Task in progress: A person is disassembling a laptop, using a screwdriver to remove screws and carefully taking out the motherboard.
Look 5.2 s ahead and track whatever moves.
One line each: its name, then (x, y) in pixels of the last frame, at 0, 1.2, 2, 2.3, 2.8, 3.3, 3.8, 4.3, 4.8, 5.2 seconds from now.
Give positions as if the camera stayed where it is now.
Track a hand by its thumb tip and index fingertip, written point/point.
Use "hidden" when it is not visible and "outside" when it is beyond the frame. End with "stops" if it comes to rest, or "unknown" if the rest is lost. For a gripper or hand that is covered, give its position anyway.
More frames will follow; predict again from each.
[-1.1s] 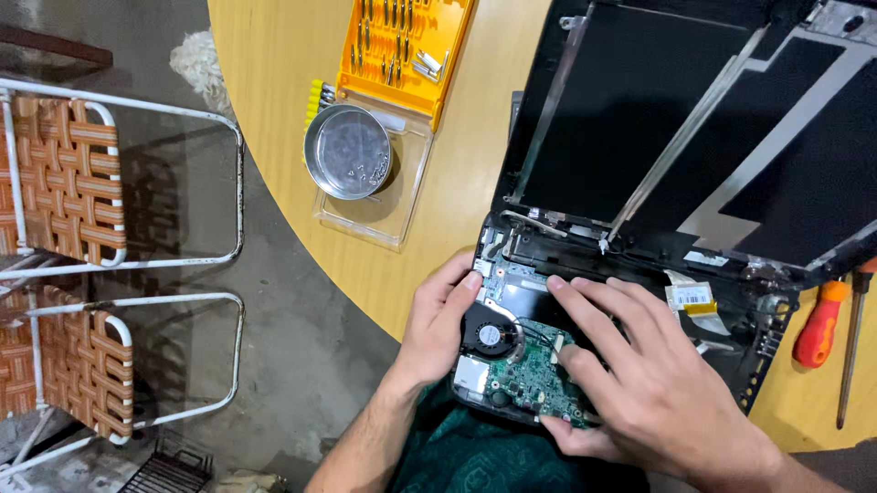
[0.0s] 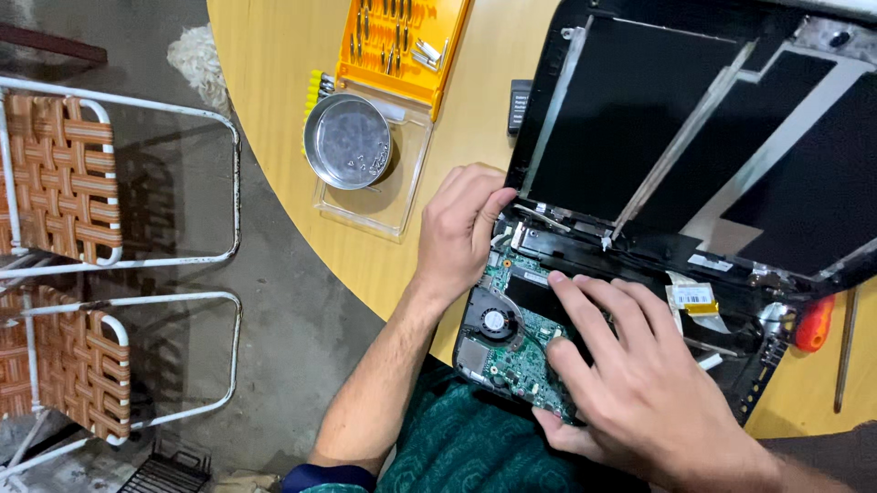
green laptop motherboard: (540, 336) (549, 338) (557, 329) (555, 322) (552, 320) (549, 326) (552, 330) stops
open black laptop chassis: (658, 260) (660, 246) (662, 241) (661, 239) (658, 238) (666, 245) (672, 252) (666, 248) (663, 241) (662, 239)
left hand: (507, 189)/(512, 193) (505, 191)/(511, 197) (506, 196)/(512, 201) (502, 197)/(508, 200) (496, 233)/(500, 219) (497, 238)/(491, 230) (502, 240)/(506, 227) (500, 242)/(503, 230) stops
right hand: (537, 405)/(571, 351) (555, 408)/(594, 348) (574, 397)/(594, 326) (568, 396)/(589, 317) (564, 389)/(577, 315) (572, 391)/(577, 323) (572, 401)/(585, 327) (575, 399)/(590, 333) (574, 400)/(595, 338) (567, 397)/(587, 329)

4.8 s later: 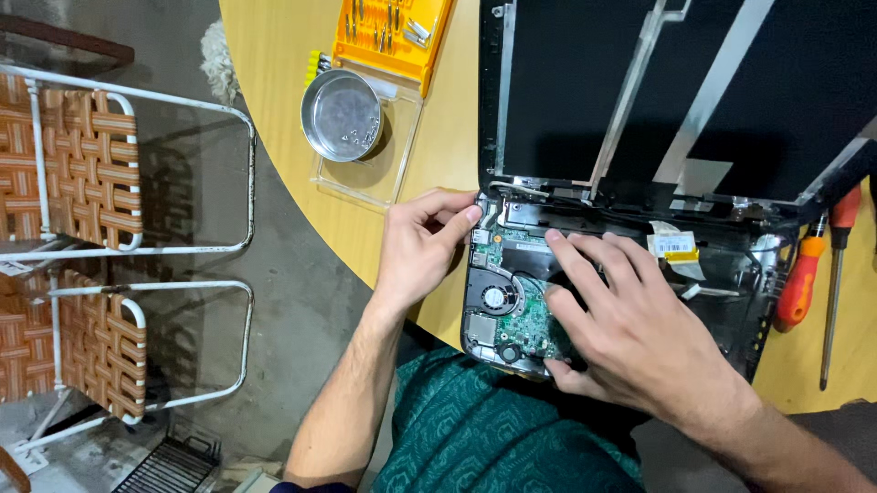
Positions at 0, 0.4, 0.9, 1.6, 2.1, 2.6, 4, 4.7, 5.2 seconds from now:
green laptop motherboard: (534, 299) (532, 298) (537, 306) (557, 325) (554, 356) (523, 344) (849, 365) outside (876, 354)
open black laptop chassis: (637, 208) (636, 207) (634, 214) (635, 206) (633, 208) (633, 208) (590, 149) (620, 159) (620, 159)
left hand: (479, 210)/(481, 201) (477, 209)/(482, 201) (477, 209)/(483, 201) (478, 206)/(483, 200) (476, 209)/(481, 198) (471, 342)/(465, 317) (472, 89)/(484, 68) (502, 192)/(493, 166) (748, 467)/(750, 452)
right hand: (551, 365)/(569, 301) (544, 362)/(561, 293) (545, 375)/(573, 302) (571, 409)/(595, 335) (549, 428)/(587, 373) (531, 385)/(556, 383) outside/(863, 255) outside outside/(788, 226)

